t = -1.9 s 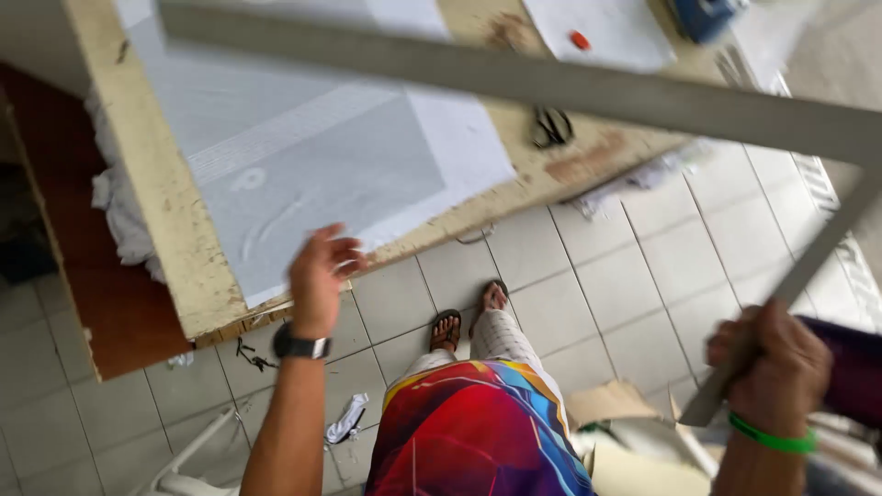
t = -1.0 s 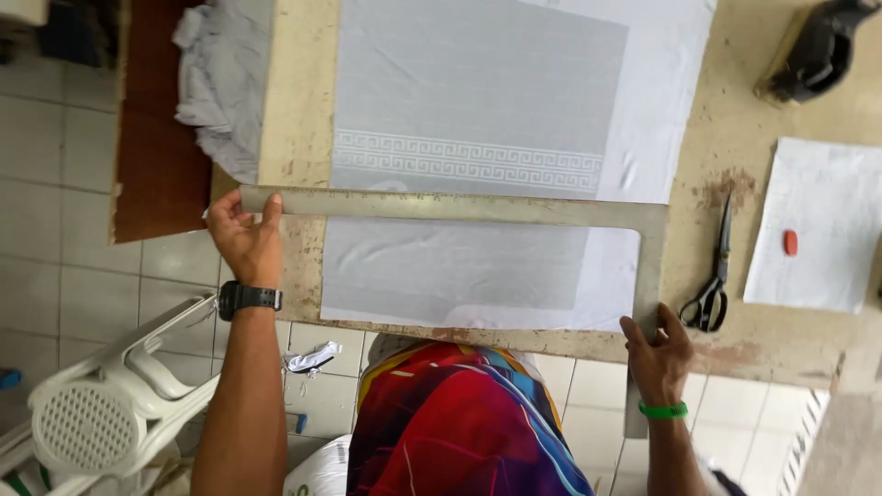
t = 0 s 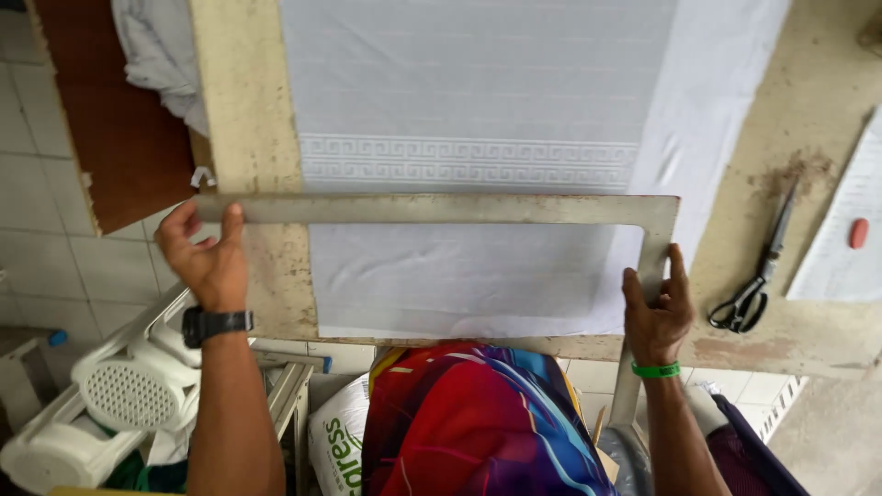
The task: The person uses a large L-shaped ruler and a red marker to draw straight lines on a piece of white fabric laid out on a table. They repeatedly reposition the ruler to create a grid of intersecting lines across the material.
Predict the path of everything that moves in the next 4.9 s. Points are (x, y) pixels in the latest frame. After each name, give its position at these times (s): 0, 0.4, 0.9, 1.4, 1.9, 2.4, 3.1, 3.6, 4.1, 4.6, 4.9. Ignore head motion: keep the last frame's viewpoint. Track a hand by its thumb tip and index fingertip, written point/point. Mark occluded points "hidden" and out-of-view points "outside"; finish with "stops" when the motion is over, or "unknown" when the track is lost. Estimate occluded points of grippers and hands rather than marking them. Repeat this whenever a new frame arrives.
L-shaped metal ruler: (455, 208) (453, 225) (449, 198) (448, 185) (434, 183) (434, 179) (460, 177) (422, 166) (441, 171) (458, 172) (415, 170)
red marking chalk: (859, 233) (859, 233) (859, 233) (859, 233) (859, 233) (859, 233) (859, 233) (834, 221) (712, 139) (307, 153) (448, 156)
left hand: (234, 210)/(197, 206) (226, 232)/(201, 234) (207, 197)/(204, 227) (195, 184)/(181, 191) (220, 178)/(175, 172) (218, 171)/(174, 167) (290, 182)/(200, 163) (273, 172)/(201, 162) (304, 167)/(191, 160) (312, 171)/(194, 165) (303, 173)/(191, 163)
right hand: (630, 275)/(677, 248) (630, 280)/(672, 253) (631, 264)/(669, 240) (621, 249)/(657, 224) (622, 244)/(652, 223) (620, 243)/(649, 224) (622, 246)/(651, 222) (824, 240)/(861, 227) (716, 158)/(699, 158) (329, 153)/(319, 150) (500, 162)/(451, 150)

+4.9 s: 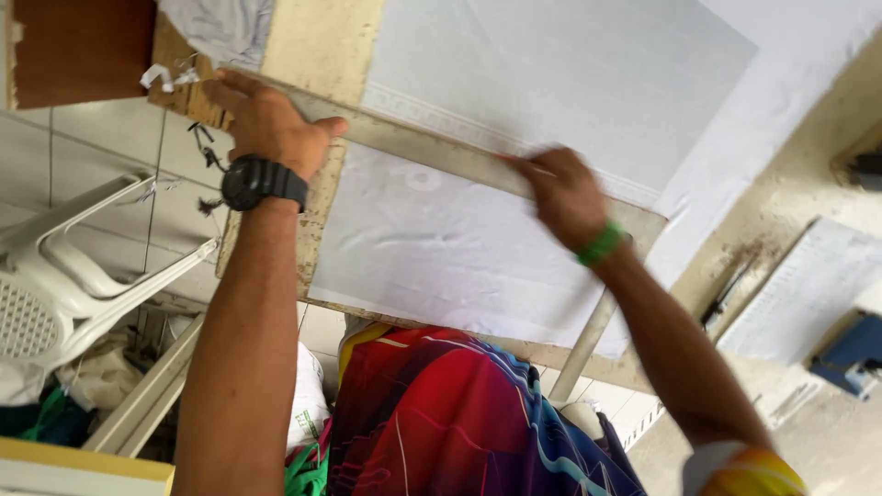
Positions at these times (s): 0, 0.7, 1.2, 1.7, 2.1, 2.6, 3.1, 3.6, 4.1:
L-shaped metal ruler: (462, 160) (498, 172) (764, 476) (839, 457) outside (670, 133) (653, 138) (677, 157) (655, 150)
red marking chalk: (504, 157) hidden hidden hidden hidden hidden (616, 433) (620, 425) (623, 419)
left hand: (344, 125)/(216, 71) (343, 133)/(226, 83) (270, 67)/(50, 3) (417, 293)/(410, 260) (635, 428)/(686, 406) (484, 298)/(477, 273) (485, 298)/(474, 266) (492, 308)/(484, 276) (485, 298)/(476, 269)
right hand: (543, 176)/(506, 152) (623, 281)/(618, 294) outside unknown

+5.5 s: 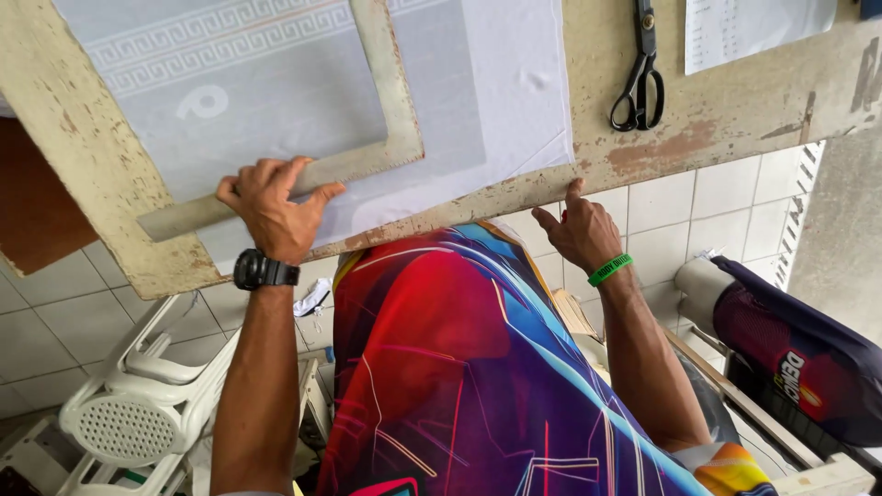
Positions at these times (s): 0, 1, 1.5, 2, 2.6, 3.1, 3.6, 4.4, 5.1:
L-shaped metal ruler: (375, 30) outside (384, 39) (383, 25) outside outside outside outside outside
left hand: (347, 185)/(308, 165) (355, 187)/(320, 164) (353, 188)/(319, 159) (351, 189)/(322, 166) stops

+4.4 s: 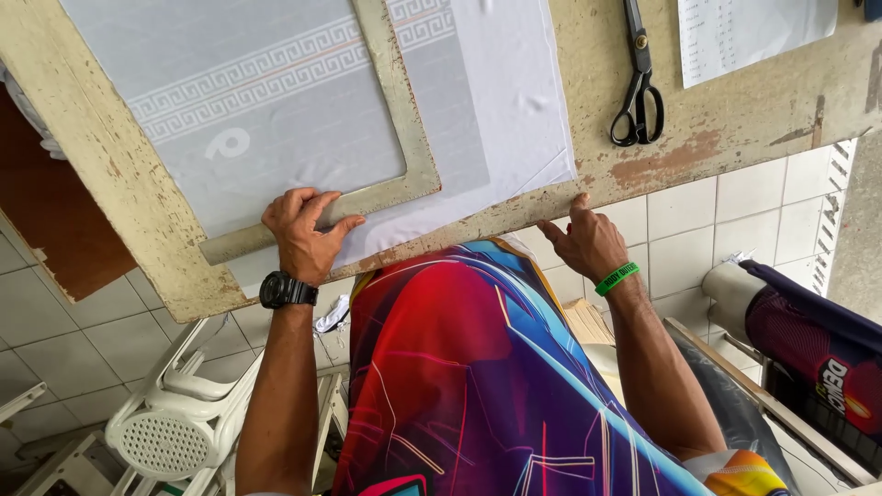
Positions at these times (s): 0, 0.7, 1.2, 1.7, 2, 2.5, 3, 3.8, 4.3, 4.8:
L-shaped metal ruler: (379, 39) (378, 34) (376, 34) (377, 32) (378, 33) (378, 34) (377, 32) (386, 62) (385, 58) (383, 50)
red marking chalk: hidden hidden hidden hidden hidden hidden hidden (500, 202) (429, 188) (432, 193)
left hand: (365, 218)/(337, 196) (364, 216)/(337, 194) (364, 216)/(338, 195) (364, 217)/(338, 195) (365, 217)/(338, 196) (365, 218)/(337, 195) (363, 217)/(340, 194) (404, 192)/(390, 171) (420, 189)/(419, 173) (420, 190)/(418, 174)
right hand: (538, 222)/(580, 201) (539, 222)/(581, 200) (535, 222)/(579, 201) (536, 222)/(582, 201) (536, 222)/(581, 201) (536, 221)/(581, 201) (536, 222)/(581, 200) (509, 209)/(502, 195) (454, 193)/(439, 190) (449, 191)/(438, 192)

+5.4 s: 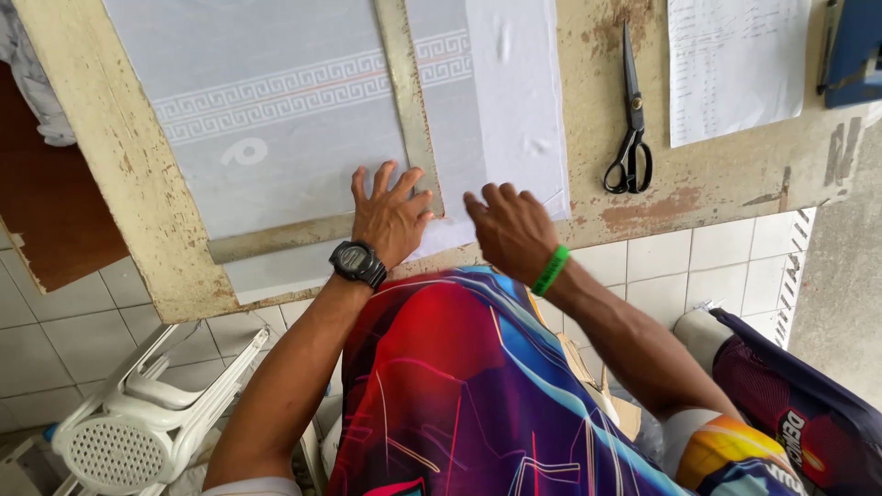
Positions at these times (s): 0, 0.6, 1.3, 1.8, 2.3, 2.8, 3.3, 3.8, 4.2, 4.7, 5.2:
L-shaped metal ruler: (400, 55) (398, 19) outside outside outside outside (396, 27) (398, 47) (399, 41) (408, 89) (403, 81)
red marking chalk: hidden hidden hidden hidden hidden hidden hidden hidden hidden (492, 233) (439, 217)
left hand: (426, 215)/(427, 200) (409, 82)/(406, 49) (397, 17)/outside (398, 18)/outside (395, 15)/outside (395, 14)/outside (403, 141)/(400, 132) (385, 229)/(392, 220) (380, 227)/(389, 207) (392, 221)/(398, 206) (420, 211)/(422, 201)
right hand: (483, 223)/(467, 198) (451, 211)/(439, 183) (457, 214)/(439, 190) (456, 223)/(439, 192) (457, 220)/(440, 192) (457, 222)/(440, 191) (463, 226)/(446, 200) (493, 252)/(476, 214) (496, 256)/(479, 217) (500, 241)/(487, 217) (456, 218)/(445, 217)

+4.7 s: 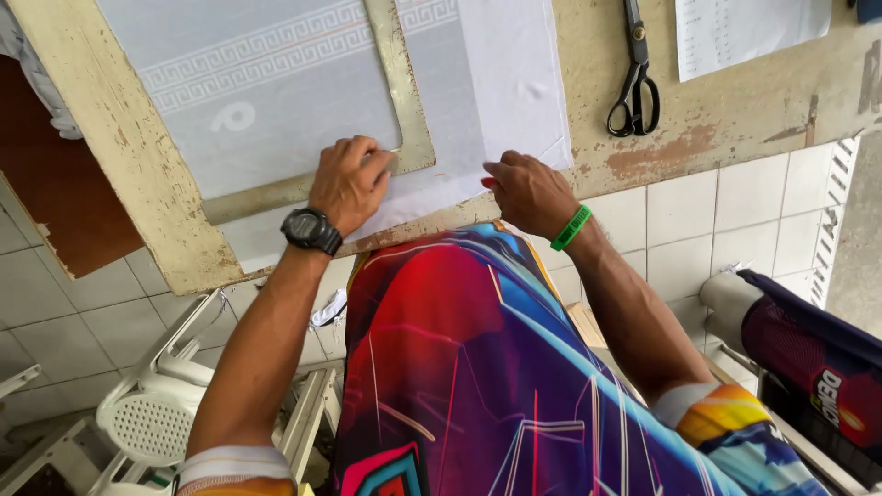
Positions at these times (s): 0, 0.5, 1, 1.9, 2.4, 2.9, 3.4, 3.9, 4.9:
L-shaped metal ruler: (387, 30) (383, 23) (377, 3) outside outside outside outside outside outside
red marking chalk: (488, 182) (431, 168) (425, 166) (457, 91) (458, 13) outside outside outside outside
left hand: (384, 176)/(389, 160) (412, 165)/(414, 154) (413, 168)/(415, 154) (415, 166)/(412, 154) outside outside outside outside outside
right hand: (496, 189)/(481, 165) (448, 167)/(437, 167) (443, 166)/(431, 165) (485, 105)/(463, 91) (479, 20)/(465, 11) outside outside outside outside

